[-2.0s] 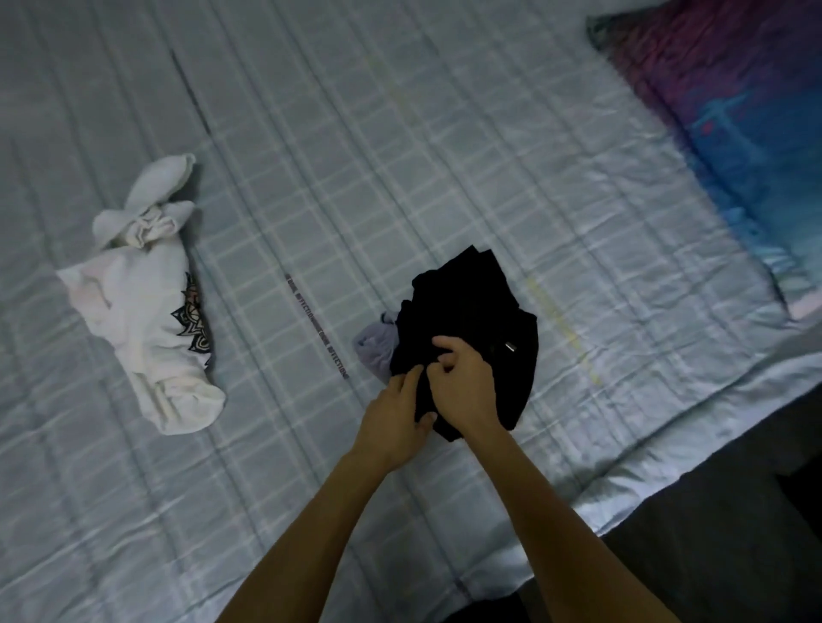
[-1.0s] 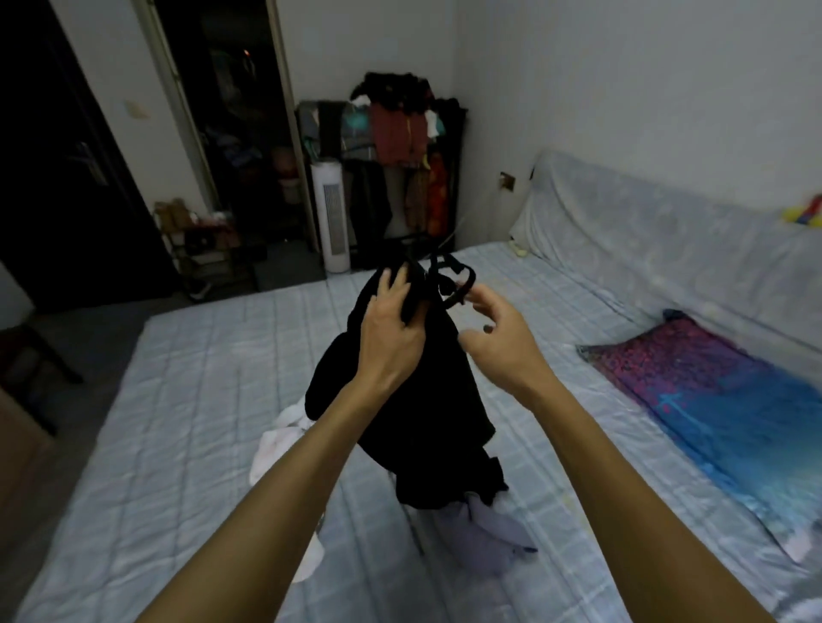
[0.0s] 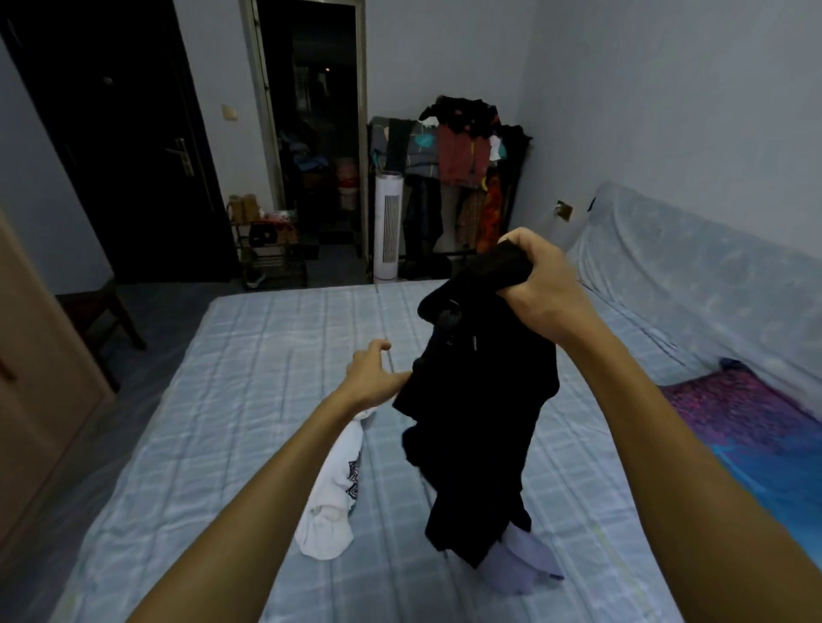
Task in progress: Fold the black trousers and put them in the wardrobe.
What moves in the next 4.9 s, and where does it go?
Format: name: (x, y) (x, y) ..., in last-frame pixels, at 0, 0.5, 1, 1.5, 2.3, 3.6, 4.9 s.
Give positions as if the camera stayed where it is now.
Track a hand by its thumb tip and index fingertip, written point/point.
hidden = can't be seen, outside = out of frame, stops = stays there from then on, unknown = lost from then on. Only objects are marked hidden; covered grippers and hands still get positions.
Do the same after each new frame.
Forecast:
black trousers: (478, 398) (500, 422) (422, 381) (409, 389) (451, 291) (456, 351) (389, 426)
left hand: (421, 372)/(394, 349) (430, 386)/(435, 386) (364, 253)/(386, 248) (290, 263)/(308, 259) (318, 126)/(312, 100) outside (274, 337)/(272, 333)
right hand: (491, 286)/(496, 261) (541, 316)/(558, 292) (511, 384)/(543, 375) (523, 283)/(542, 315) (569, 98)/(605, 72) outside (441, 316)/(440, 322)

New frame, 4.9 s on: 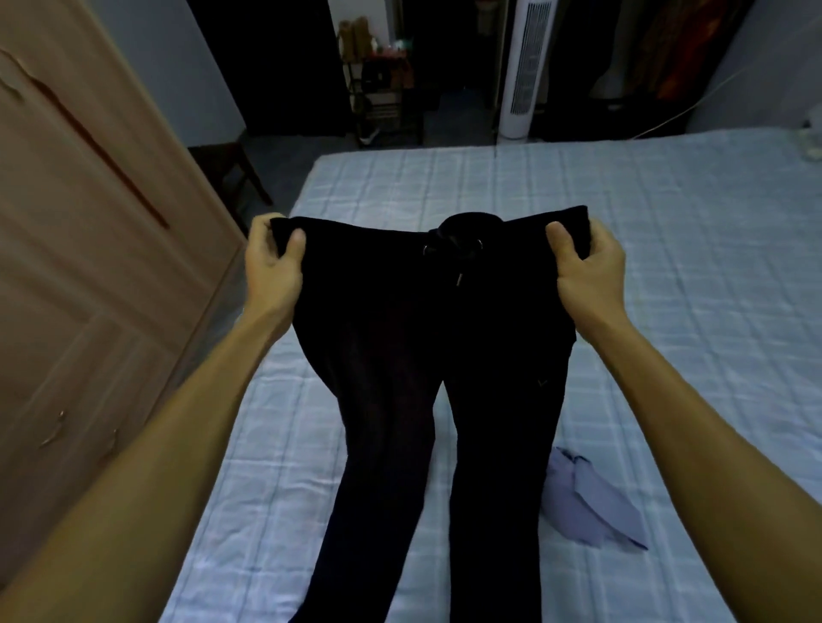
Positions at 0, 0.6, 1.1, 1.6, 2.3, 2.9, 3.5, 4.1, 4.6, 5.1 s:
black trousers: (443, 372) (447, 358) (450, 345) (413, 253) outside (511, 621) outside (478, 616) (479, 557) (477, 568)

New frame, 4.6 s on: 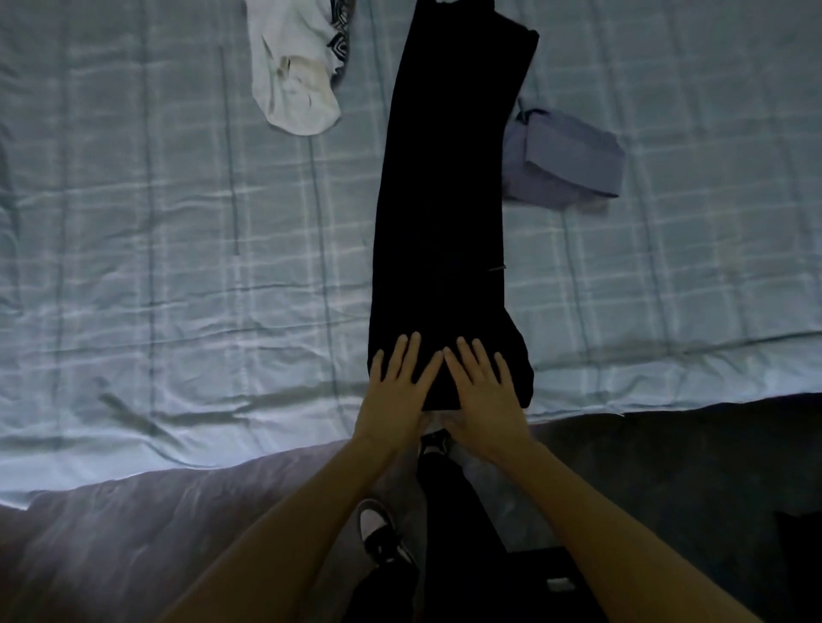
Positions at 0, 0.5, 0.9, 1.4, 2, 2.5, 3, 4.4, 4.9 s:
black trousers: (443, 212) (442, 215) (419, 298) (434, 208) (430, 204) (367, 287) (410, 202) (334, 112) hidden
left hand: (438, 412)/(432, 353) (405, 395)/(423, 361) (394, 470)/(402, 454) (402, 301)/(402, 268) (390, 331)/(407, 289) (350, 401)/(357, 388) (392, 222)/(395, 175) (278, 175)/(295, 103) unknown
right hand: (439, 415)/(449, 347) (465, 408)/(444, 370) (443, 471)/(426, 449) (446, 302)/(446, 271) (434, 330)/(432, 289) (359, 413)/(371, 362) (422, 239)/(439, 198) (371, 189)/(345, 108) unknown

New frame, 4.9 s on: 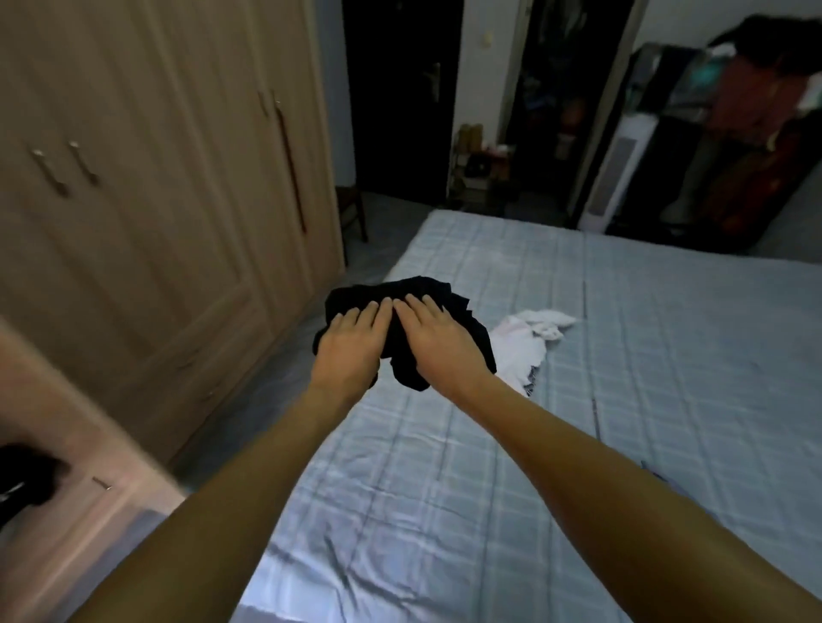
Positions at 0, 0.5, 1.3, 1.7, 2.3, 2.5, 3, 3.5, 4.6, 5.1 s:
black trousers: (401, 321) (87, 339) outside hidden outside outside outside outside outside outside
left hand: (353, 373)/(376, 316) (25, 417)/(17, 326) unknown
right hand: (413, 336)/(399, 291) (131, 343)/(30, 269) unknown

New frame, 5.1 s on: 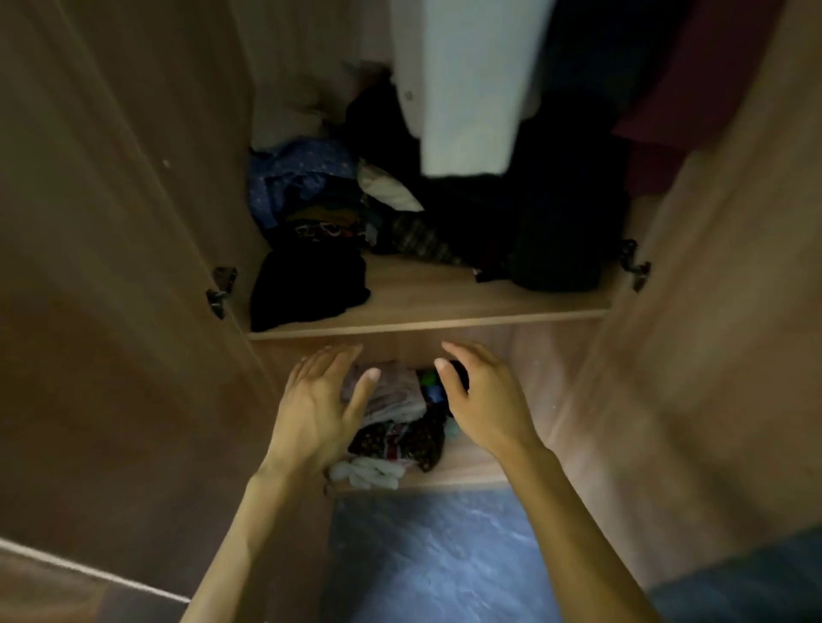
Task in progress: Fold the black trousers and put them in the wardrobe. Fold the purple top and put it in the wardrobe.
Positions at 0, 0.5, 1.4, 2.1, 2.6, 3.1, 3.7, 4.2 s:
left hand: (373, 367)/(361, 354) outside/(504, 572) unknown
right hand: (439, 358)/(443, 343) outside/(559, 609) unknown

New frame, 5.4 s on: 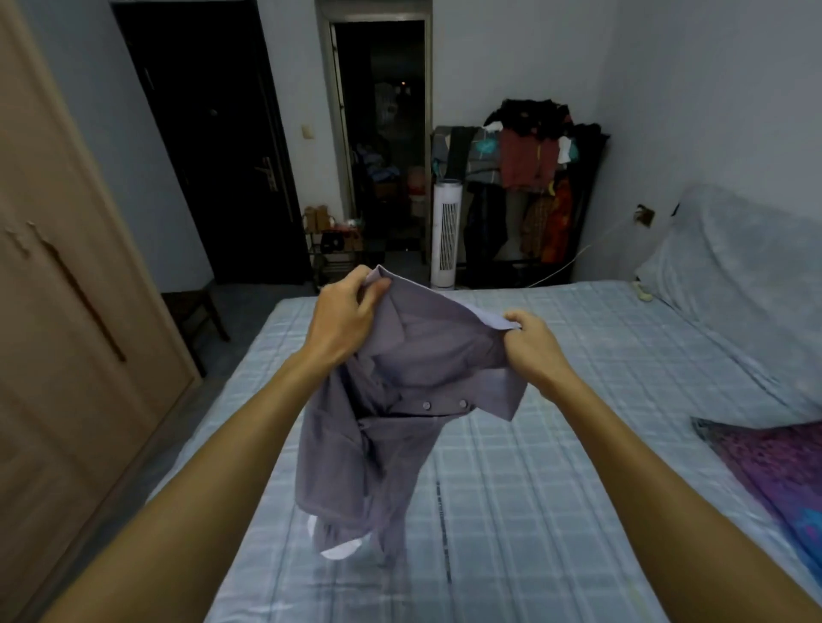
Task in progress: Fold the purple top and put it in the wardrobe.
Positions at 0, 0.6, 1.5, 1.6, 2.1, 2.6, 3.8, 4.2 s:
purple polo top: (392, 392) (420, 414) (434, 417) (447, 433) (498, 589) outside (459, 550) (447, 558)
left hand: (383, 277)/(374, 297) (348, 251)/(341, 281) (366, 335)/(366, 299) (361, 334)/(361, 312) (352, 396)/(335, 424) (389, 438)/(337, 489) (445, 495)/(430, 474) (433, 591)/(421, 567)
right hand: (508, 332)/(491, 331) (489, 237)/(455, 281) (508, 288)/(502, 298) (519, 291)/(509, 296) (637, 360)/(616, 385) (641, 407)/(656, 463) (482, 494)/(488, 480) (471, 583)/(477, 563)

